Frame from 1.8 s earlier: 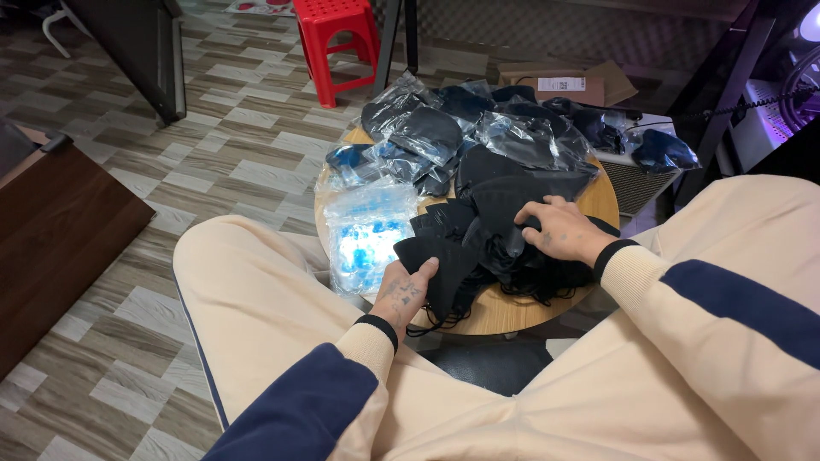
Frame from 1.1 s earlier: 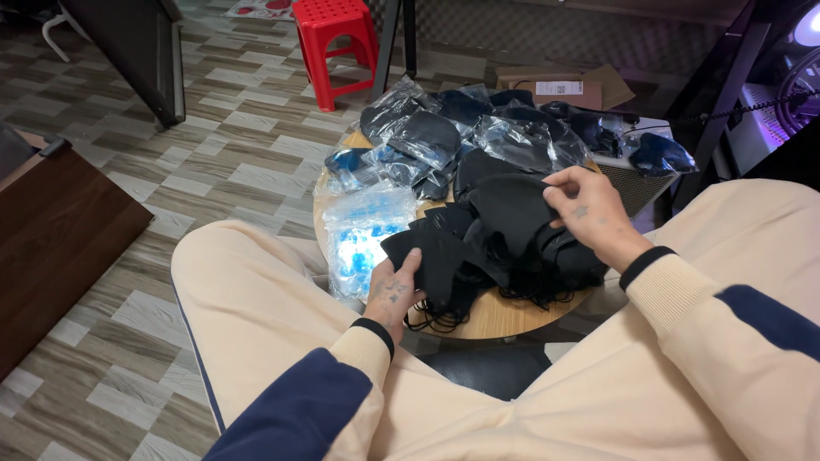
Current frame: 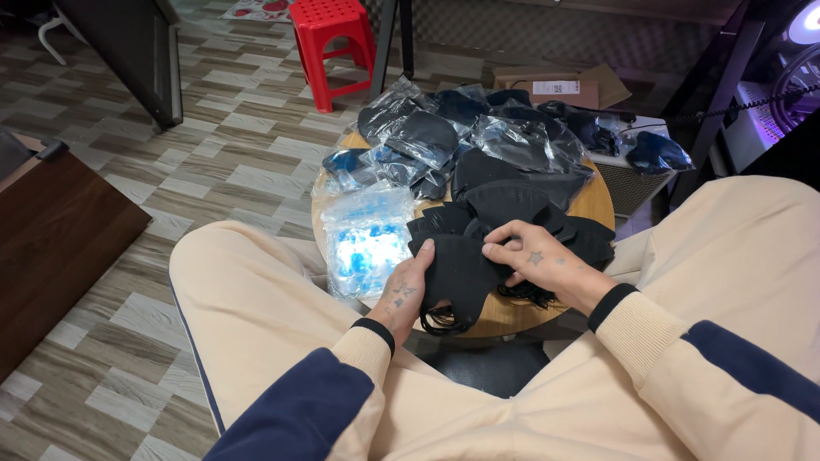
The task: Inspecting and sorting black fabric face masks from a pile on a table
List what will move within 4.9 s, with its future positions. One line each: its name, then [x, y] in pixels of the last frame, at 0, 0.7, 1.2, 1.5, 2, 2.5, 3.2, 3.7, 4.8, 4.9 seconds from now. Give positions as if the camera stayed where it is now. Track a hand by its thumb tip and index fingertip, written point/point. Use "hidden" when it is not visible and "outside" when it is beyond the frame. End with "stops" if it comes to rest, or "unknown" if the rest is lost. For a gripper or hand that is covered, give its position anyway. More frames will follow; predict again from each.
stack of black face masks: [455, 275] [457, 270] [431, 273] [436, 271] [436, 273] [436, 273] [426, 266] [447, 272] [455, 267] [455, 268]
black fabric face mask: hidden hidden [502, 204] [502, 204] [502, 207] [500, 212] [451, 257] [450, 263] hidden hidden
left hand: [439, 233]/[437, 253] [419, 220]/[441, 216] [411, 254]/[405, 263] [420, 251]/[414, 259] [422, 251]/[413, 260] [424, 249]/[416, 260] [428, 236]/[427, 244] [442, 242]/[446, 248] [409, 216]/[439, 213] [433, 217]/[455, 220]
right hand: [483, 251]/[487, 244] [480, 245]/[470, 256] [502, 231]/[499, 225] [526, 228]/[526, 208] [522, 231]/[517, 222] [525, 224]/[525, 219] [484, 233]/[475, 232] [479, 244]/[486, 247] [476, 239]/[469, 252] [476, 237]/[469, 251]

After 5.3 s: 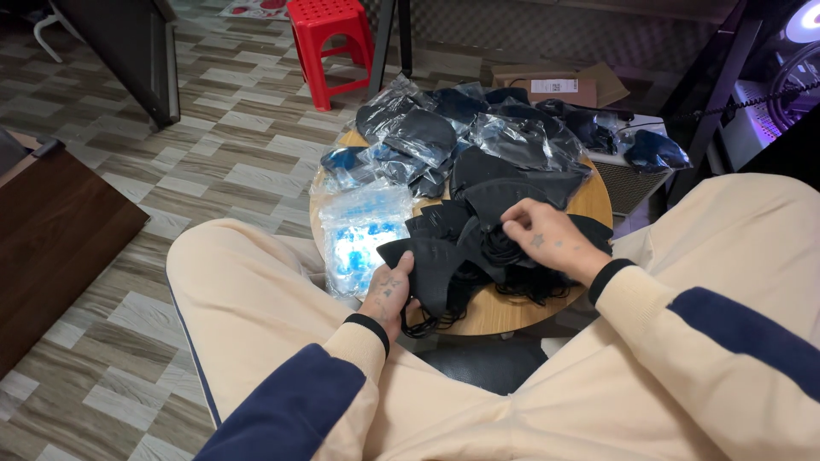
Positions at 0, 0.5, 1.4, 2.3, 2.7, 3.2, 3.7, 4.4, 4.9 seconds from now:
stack of black face masks: [428, 268] [431, 265] [432, 264] [406, 250] [437, 270] [449, 266] [452, 266] [455, 267] [430, 262]
black fabric face mask: [500, 201] [500, 201] [499, 210] [485, 239] [447, 261] [450, 258] hidden hidden hidden
left hand: [411, 248]/[406, 261] [419, 243]/[411, 257] [418, 241]/[412, 256] [385, 234]/[382, 253] [440, 233]/[442, 242] [405, 202]/[442, 230] [413, 213]/[443, 217] [450, 234]/[457, 244] [413, 240]/[410, 256]
right hand: [505, 226]/[503, 219] [517, 235]/[518, 218] [528, 209]/[527, 196] [520, 206]/[511, 198] [481, 241]/[487, 242] [481, 241]/[486, 242] [482, 241]/[475, 250] [477, 234]/[469, 247] [518, 221]/[518, 207]

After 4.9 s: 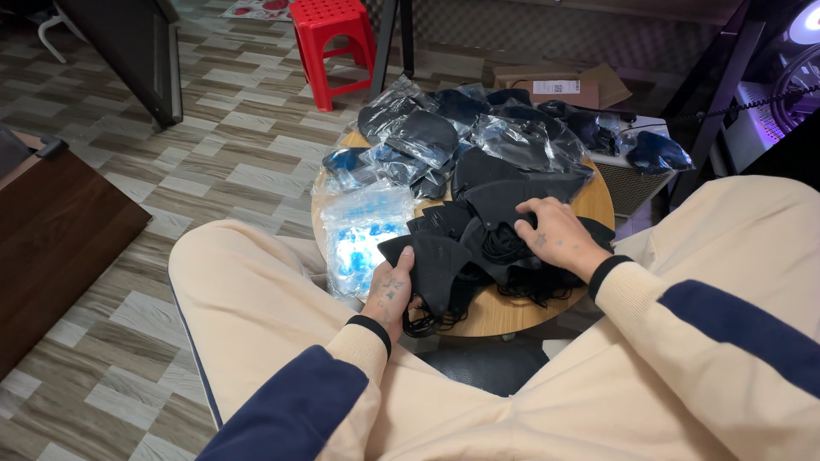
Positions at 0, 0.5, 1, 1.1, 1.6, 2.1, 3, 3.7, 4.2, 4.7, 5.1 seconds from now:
stack of black face masks: [430, 264] [431, 265] [431, 264] [431, 264] [418, 259] [409, 253] [448, 270] [455, 268] [446, 268] [435, 265] [436, 264]
black fabric face mask: [500, 204] [500, 204] [498, 210] [497, 212] [507, 199] [474, 261] [452, 263] hidden hidden hidden hidden
left hand: [414, 242]/[411, 257] [414, 241]/[410, 256] [416, 241]/[410, 255] [415, 242]/[409, 256] [399, 240]/[395, 253] [397, 227]/[396, 245] [424, 221]/[429, 247] [408, 219]/[436, 216] [435, 240]/[428, 254] [427, 240]/[416, 253] [425, 242]/[413, 253]
right hand: [519, 223]/[519, 209] [513, 240]/[513, 229] [522, 225]/[519, 220] [526, 216]/[524, 213] [549, 178]/[542, 172] [494, 232]/[483, 229] [472, 245]/[478, 239] [472, 237]/[465, 254] [476, 242]/[476, 244] [517, 234]/[518, 216] [514, 235]/[513, 227]

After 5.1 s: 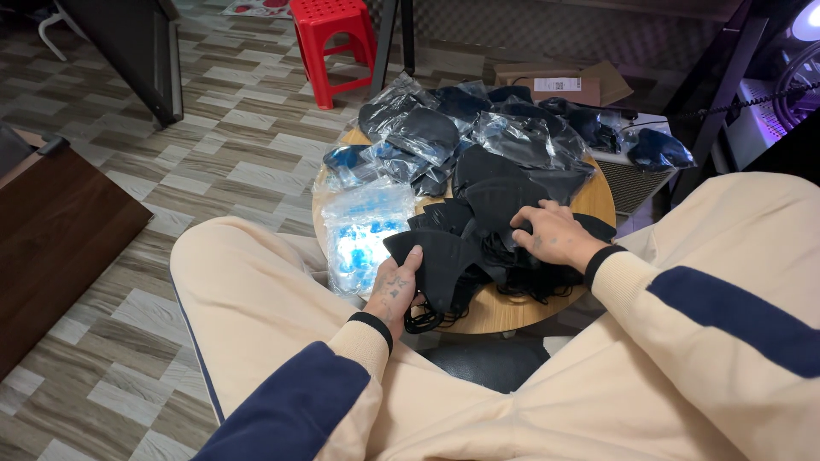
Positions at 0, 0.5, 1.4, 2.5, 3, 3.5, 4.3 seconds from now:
stack of black face masks: [437, 261] [437, 261] [436, 267] [454, 265] [454, 263] [436, 265] [435, 262]
black fabric face mask: [500, 204] [500, 210] [443, 257] hidden hidden hidden hidden
left hand: [426, 239]/[414, 250] [426, 238]/[415, 248] [428, 229]/[430, 241] [421, 207]/[444, 218] [406, 213]/[436, 208] [415, 244]/[413, 255] [418, 243]/[413, 256]
right hand: [515, 233]/[513, 225] [527, 212]/[531, 209] [477, 233]/[475, 231] [479, 237]/[475, 249] [475, 232]/[468, 249] [490, 233]/[490, 232] [512, 236]/[511, 228]

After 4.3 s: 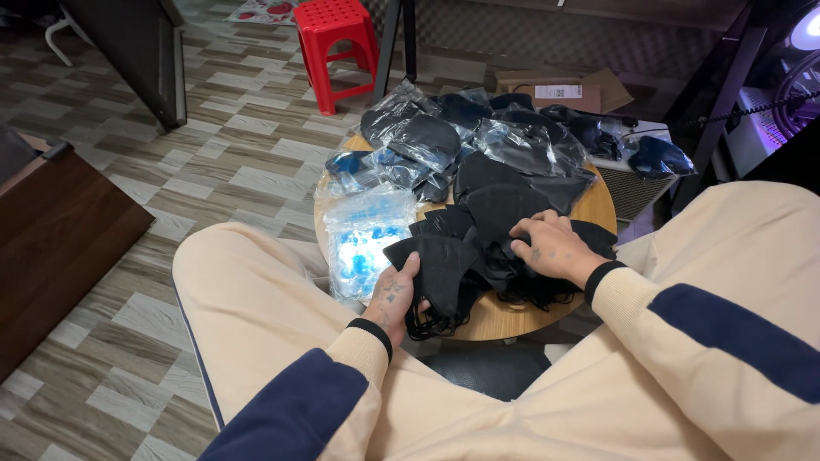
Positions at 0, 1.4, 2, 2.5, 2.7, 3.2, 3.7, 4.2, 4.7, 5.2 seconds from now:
stack of black face masks: [437, 268] [439, 278] [455, 272] [461, 273] [458, 267] [463, 272] [442, 269] [443, 268] [442, 269] [427, 263]
black fabric face mask: [502, 209] [449, 264] [458, 263] hidden hidden hidden hidden hidden hidden hidden
left hand: [419, 249]/[415, 262] [425, 235]/[426, 249] [421, 216]/[443, 240] [438, 230]/[448, 250] [409, 217]/[439, 210] [449, 223]/[459, 237] [420, 251]/[416, 262] [420, 248]/[416, 258] [422, 248]/[414, 259] [408, 245]/[402, 257]
right hand: [514, 242]/[513, 234] [486, 241]/[478, 237] [491, 245]/[496, 244] [487, 244]/[482, 255] [489, 243]/[480, 257] [480, 240]/[474, 256] [514, 227]/[516, 216] [515, 239]/[514, 231] [520, 231]/[518, 226] [539, 189]/[532, 184]

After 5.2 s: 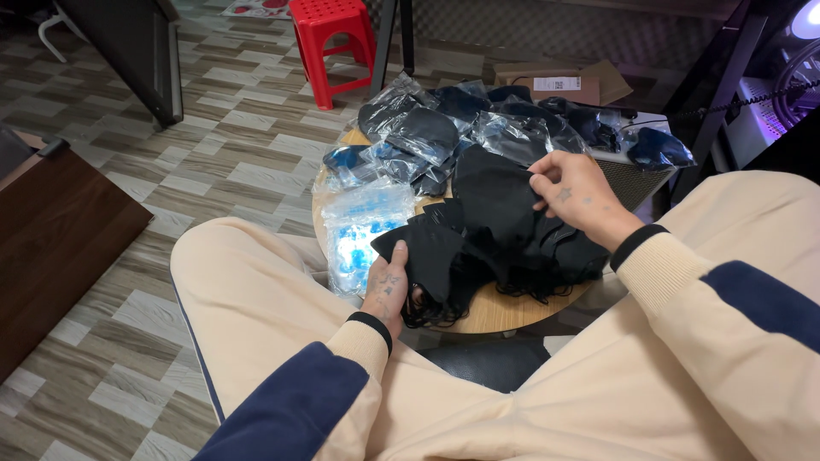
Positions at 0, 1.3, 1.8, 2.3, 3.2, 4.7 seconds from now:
stack of black face masks: [424, 257] [446, 266] [455, 268] [452, 263] [436, 261] [419, 251]
black fabric face mask: [498, 196] [450, 257] [456, 260] hidden hidden hidden
left hand: [405, 239]/[400, 252] [431, 226]/[435, 236] [435, 223]/[439, 241] [404, 209]/[436, 205] [416, 240]/[407, 249] [403, 235]/[395, 245]
right hand: [535, 181]/[529, 177] [481, 236]/[486, 237] [484, 240]/[489, 238] [483, 237]/[476, 258] [512, 223]/[512, 213] [538, 177]/[534, 169]

